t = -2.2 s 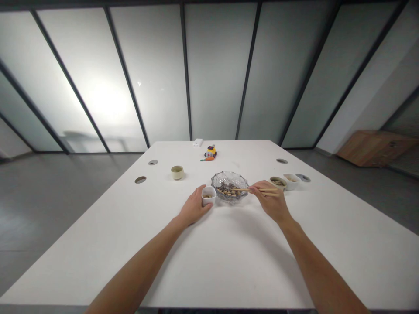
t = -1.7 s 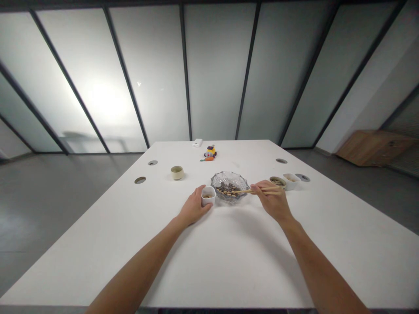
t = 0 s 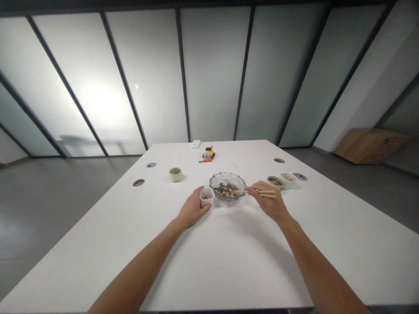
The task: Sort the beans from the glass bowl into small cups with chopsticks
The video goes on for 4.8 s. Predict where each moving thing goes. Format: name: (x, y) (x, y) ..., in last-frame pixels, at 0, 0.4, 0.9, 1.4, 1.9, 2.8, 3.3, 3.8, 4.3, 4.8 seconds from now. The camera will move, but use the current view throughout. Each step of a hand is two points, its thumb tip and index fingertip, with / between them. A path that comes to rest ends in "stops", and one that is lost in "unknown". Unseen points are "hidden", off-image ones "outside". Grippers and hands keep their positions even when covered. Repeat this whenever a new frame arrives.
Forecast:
right hand: (248, 187)/(249, 195) (248, 187)/(248, 192) (247, 188)/(246, 193) (248, 188)/(248, 193) (253, 181)/(249, 187) (246, 186)/(245, 190) (246, 187)/(246, 192) (246, 187)/(245, 192) (247, 187)/(247, 193) (254, 181)/(250, 187)

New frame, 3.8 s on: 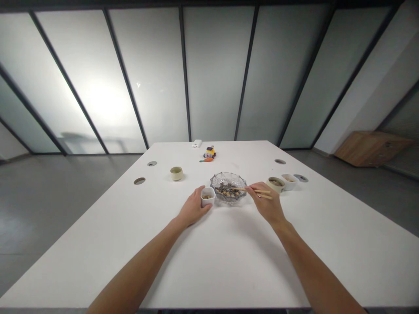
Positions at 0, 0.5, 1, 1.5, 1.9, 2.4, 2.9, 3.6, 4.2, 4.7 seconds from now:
right hand: (247, 187)/(246, 193) (248, 187)/(248, 193) (255, 182)/(251, 188) (250, 183)/(247, 190) (245, 185)/(243, 191) (249, 183)/(246, 189) (244, 187)/(242, 193) (242, 190)/(241, 194) (242, 191)/(240, 194) (246, 187)/(243, 193)

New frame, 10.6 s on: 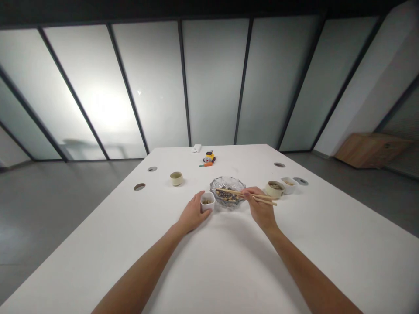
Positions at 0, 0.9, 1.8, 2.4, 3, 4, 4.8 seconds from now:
pair of wooden chopsticks: (246, 195) (239, 198) (248, 194) (254, 195) (244, 196) (244, 197) (238, 200)
right hand: (244, 191)/(241, 194) (235, 196)/(233, 199) (244, 191)/(241, 194) (247, 189)/(245, 197) (242, 194)/(240, 197) (240, 195)/(238, 198) (234, 198)/(233, 201)

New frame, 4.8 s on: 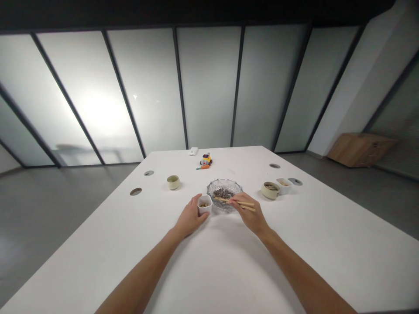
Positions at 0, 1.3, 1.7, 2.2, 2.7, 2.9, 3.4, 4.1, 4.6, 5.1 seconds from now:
pair of wooden chopsticks: (234, 202) (246, 196) (247, 196) (246, 199) (246, 200) (249, 197) (256, 195) stops
right hand: (231, 200)/(230, 203) (243, 191)/(240, 195) (246, 190)/(242, 195) (242, 193)/(240, 200) (242, 194)/(240, 199) (246, 191)/(243, 197) (250, 190)/(248, 197) (242, 191)/(243, 201) (243, 193)/(242, 199) (246, 190)/(247, 195)

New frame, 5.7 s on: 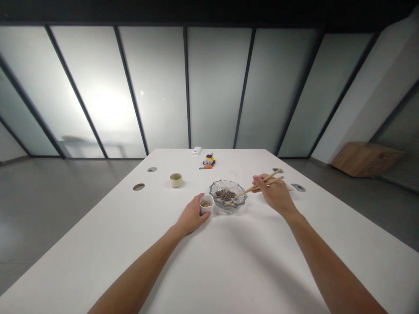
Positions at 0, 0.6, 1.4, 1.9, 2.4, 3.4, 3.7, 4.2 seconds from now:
pair of wooden chopsticks: (259, 184) (251, 189) (246, 190) (244, 193) (240, 196) (242, 198) (245, 195) (238, 200)
right hand: (252, 177)/(252, 186) (252, 180)/(249, 188) (243, 183)/(243, 190) (241, 187)/(240, 193) (238, 190)/(236, 195) (239, 194)/(237, 197) (247, 187)/(241, 193) (235, 198)/(232, 201)

